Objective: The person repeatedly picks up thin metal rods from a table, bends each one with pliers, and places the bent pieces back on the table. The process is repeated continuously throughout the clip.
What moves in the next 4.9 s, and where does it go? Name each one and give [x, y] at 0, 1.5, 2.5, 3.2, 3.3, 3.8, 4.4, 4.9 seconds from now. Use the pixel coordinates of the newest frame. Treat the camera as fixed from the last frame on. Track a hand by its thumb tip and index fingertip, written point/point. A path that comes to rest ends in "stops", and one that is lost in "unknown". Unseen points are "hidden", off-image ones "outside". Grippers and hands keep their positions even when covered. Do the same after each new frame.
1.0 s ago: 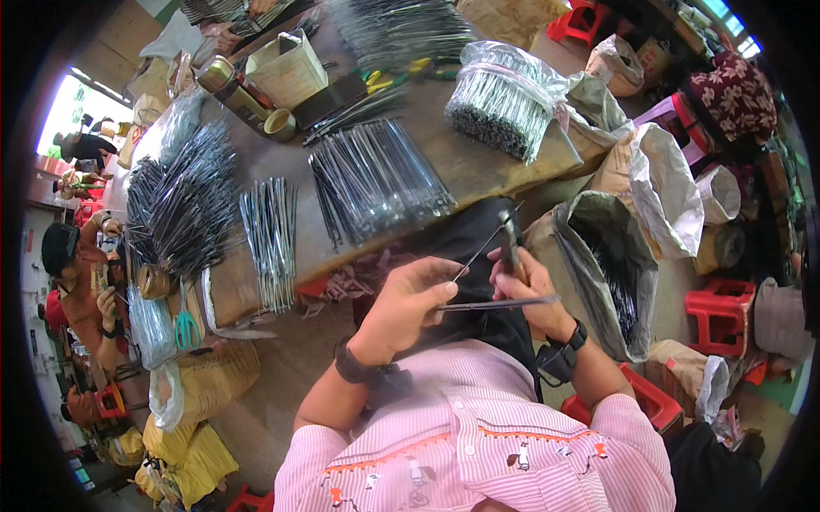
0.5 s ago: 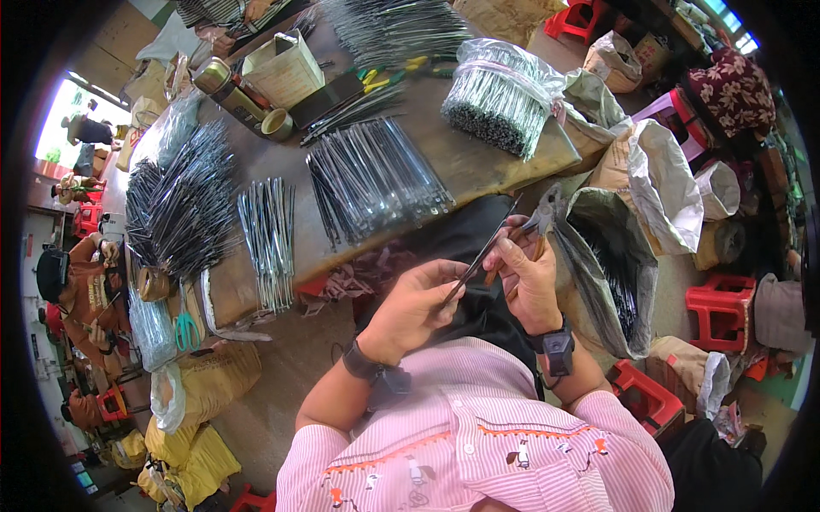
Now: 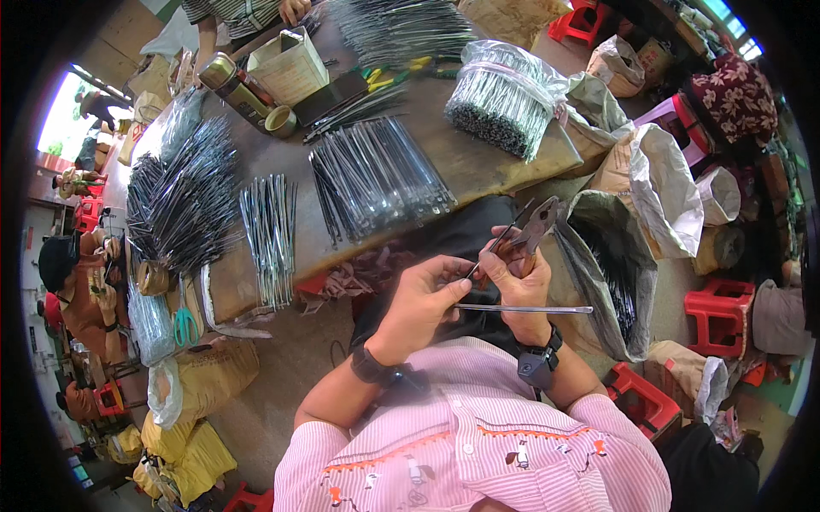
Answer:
pliers with brown handles: [529, 237] [501, 270] [485, 262] [474, 255] [473, 256] [474, 259] [546, 195] [551, 184]
hinged dark metal rod assembly: [480, 282] [472, 276] [453, 245] hidden hidden hidden hidden hidden
left hand: [470, 282]/[474, 270] [452, 278]/[463, 254] [426, 292]/[417, 253] [254, 260]/[254, 267] [256, 261]/[254, 267] [339, 238]/[323, 223] [316, 242]/[322, 225] [328, 250]/[335, 230]
right hand: [484, 259]/[493, 231] [513, 298]/[495, 248] [494, 283]/[484, 255] [478, 285]/[461, 257] [477, 286]/[459, 259] [481, 295]/[455, 266] [546, 190]/[538, 184] [543, 161]/[535, 166]

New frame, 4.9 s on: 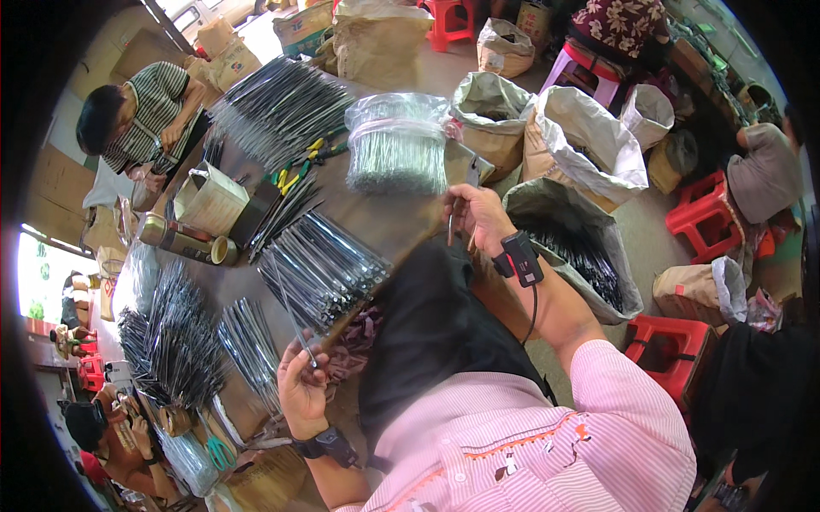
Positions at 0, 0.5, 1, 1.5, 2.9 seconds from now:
pliers with brown handles: [469, 205] [462, 209] [476, 224] [430, 273] [411, 280]
thin flat metal rod: [293, 315] [295, 325] [306, 329] [347, 295] [355, 288]
thin silver wire rod: hidden [449, 188] [453, 211] [413, 295] [393, 295]
left hand: [301, 352]/[302, 332] [306, 363]/[305, 344] [325, 362]/[320, 342] [371, 353]/[369, 339] [384, 350]/[389, 329]
right hand: [453, 188]/[448, 196] [451, 180]/[445, 187] [459, 221]/[455, 222] [413, 293]/[412, 278] [388, 298]/[387, 291]

